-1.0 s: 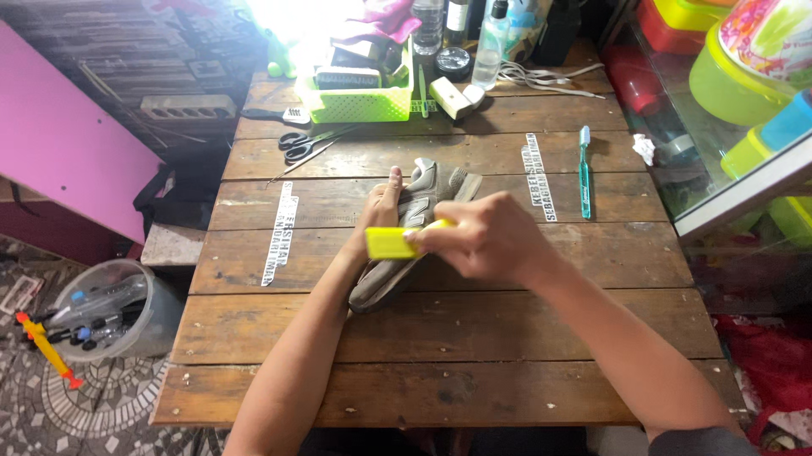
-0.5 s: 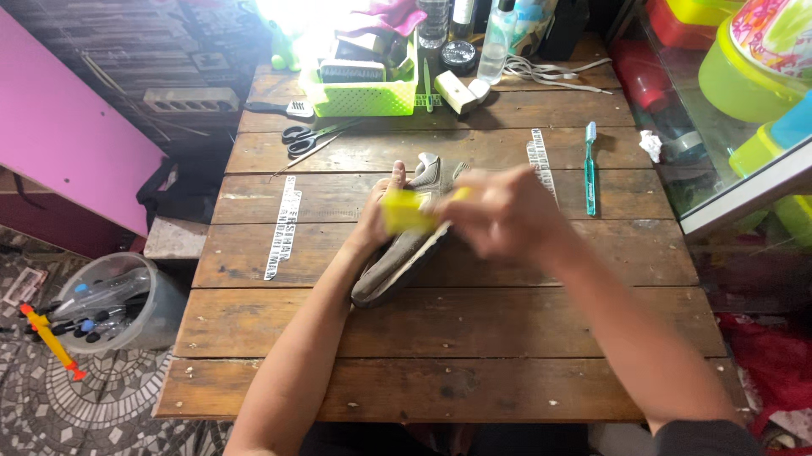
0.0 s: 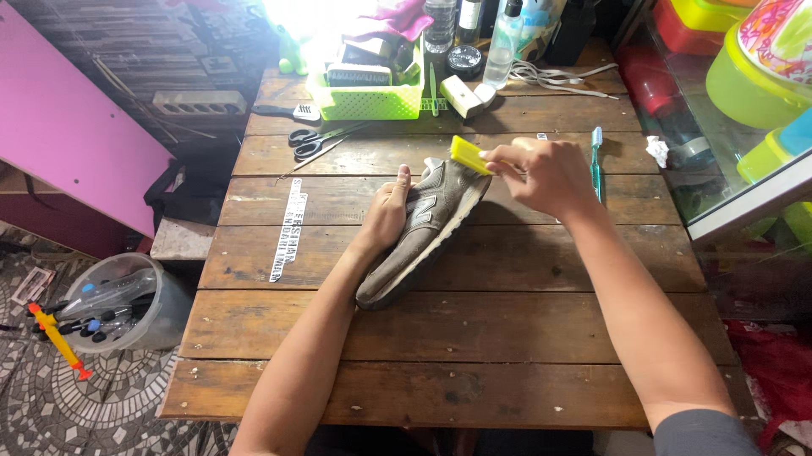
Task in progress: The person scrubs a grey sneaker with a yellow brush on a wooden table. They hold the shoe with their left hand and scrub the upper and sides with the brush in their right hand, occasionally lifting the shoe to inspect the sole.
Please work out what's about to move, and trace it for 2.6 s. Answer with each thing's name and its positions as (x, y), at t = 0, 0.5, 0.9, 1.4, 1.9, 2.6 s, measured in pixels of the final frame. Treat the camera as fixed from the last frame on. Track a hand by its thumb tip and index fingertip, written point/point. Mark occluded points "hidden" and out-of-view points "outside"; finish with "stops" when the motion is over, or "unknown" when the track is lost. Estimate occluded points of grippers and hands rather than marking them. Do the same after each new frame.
yellow scrub brush: (476, 157) (428, 201) (427, 195) (471, 158) (456, 179) (454, 182)
right hand: (487, 167)/(496, 170) (450, 206)/(456, 213) (451, 204)/(459, 210) (485, 171)/(490, 173) (471, 184)/(478, 188) (467, 189)/(477, 193)

